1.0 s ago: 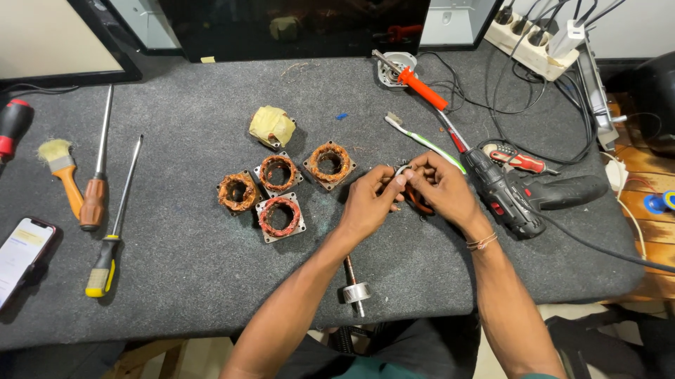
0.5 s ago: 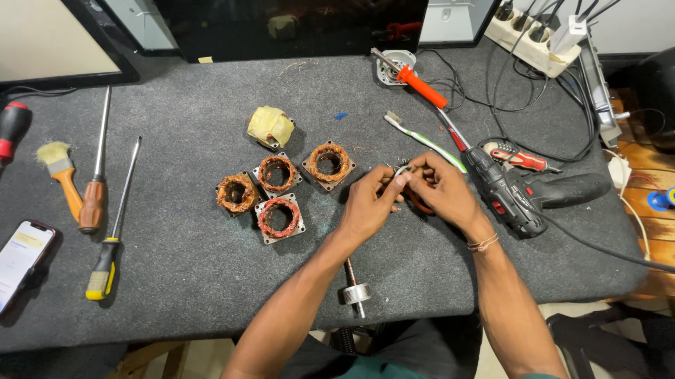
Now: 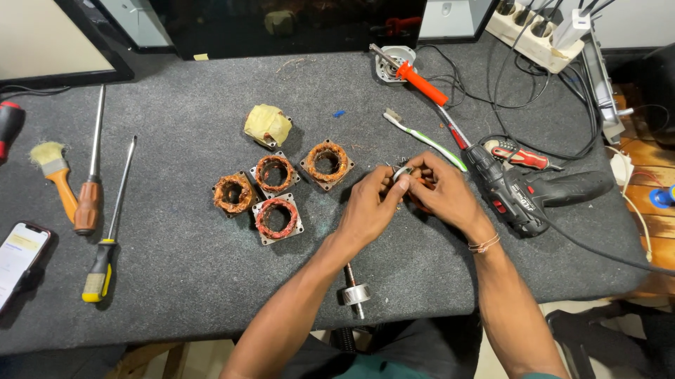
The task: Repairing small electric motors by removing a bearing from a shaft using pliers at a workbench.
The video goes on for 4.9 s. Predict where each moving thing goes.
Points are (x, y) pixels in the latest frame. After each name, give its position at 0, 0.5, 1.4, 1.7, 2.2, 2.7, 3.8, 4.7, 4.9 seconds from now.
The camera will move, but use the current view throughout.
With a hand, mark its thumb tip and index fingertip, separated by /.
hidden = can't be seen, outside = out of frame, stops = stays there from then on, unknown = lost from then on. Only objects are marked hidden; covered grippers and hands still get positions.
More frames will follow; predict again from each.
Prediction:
orange-handled pliers: (416, 195) (416, 195) (416, 195) (416, 195) (416, 195) (416, 195) (416, 195) (403, 197) (394, 199)
right hand: (402, 181)/(405, 173) (403, 182)/(406, 171) (403, 182)/(406, 173) (402, 183)/(405, 174) (402, 184)/(406, 175) (404, 179)/(407, 170) (420, 172)/(403, 166) (402, 186)/(403, 153) (403, 173)/(405, 153)

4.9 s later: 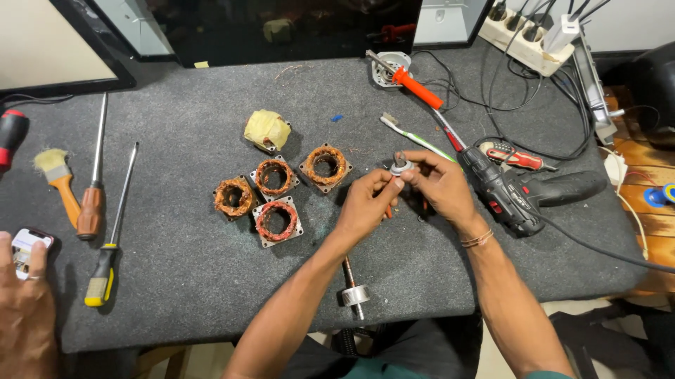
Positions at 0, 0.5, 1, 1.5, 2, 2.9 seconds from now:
small silver bearing: (400, 166) (394, 164) (410, 151) (400, 163) (402, 159) (397, 169)
left hand: (401, 183)/(400, 187) (397, 185)/(396, 193) (404, 182)/(407, 198) (401, 179)/(401, 197) (404, 182)/(402, 202) (398, 180)/(398, 197)
right hand: (400, 174)/(402, 156) (399, 164)/(397, 152) (424, 148)/(404, 149) (409, 157)/(408, 163) (411, 159)/(417, 164) (398, 181)/(406, 170)

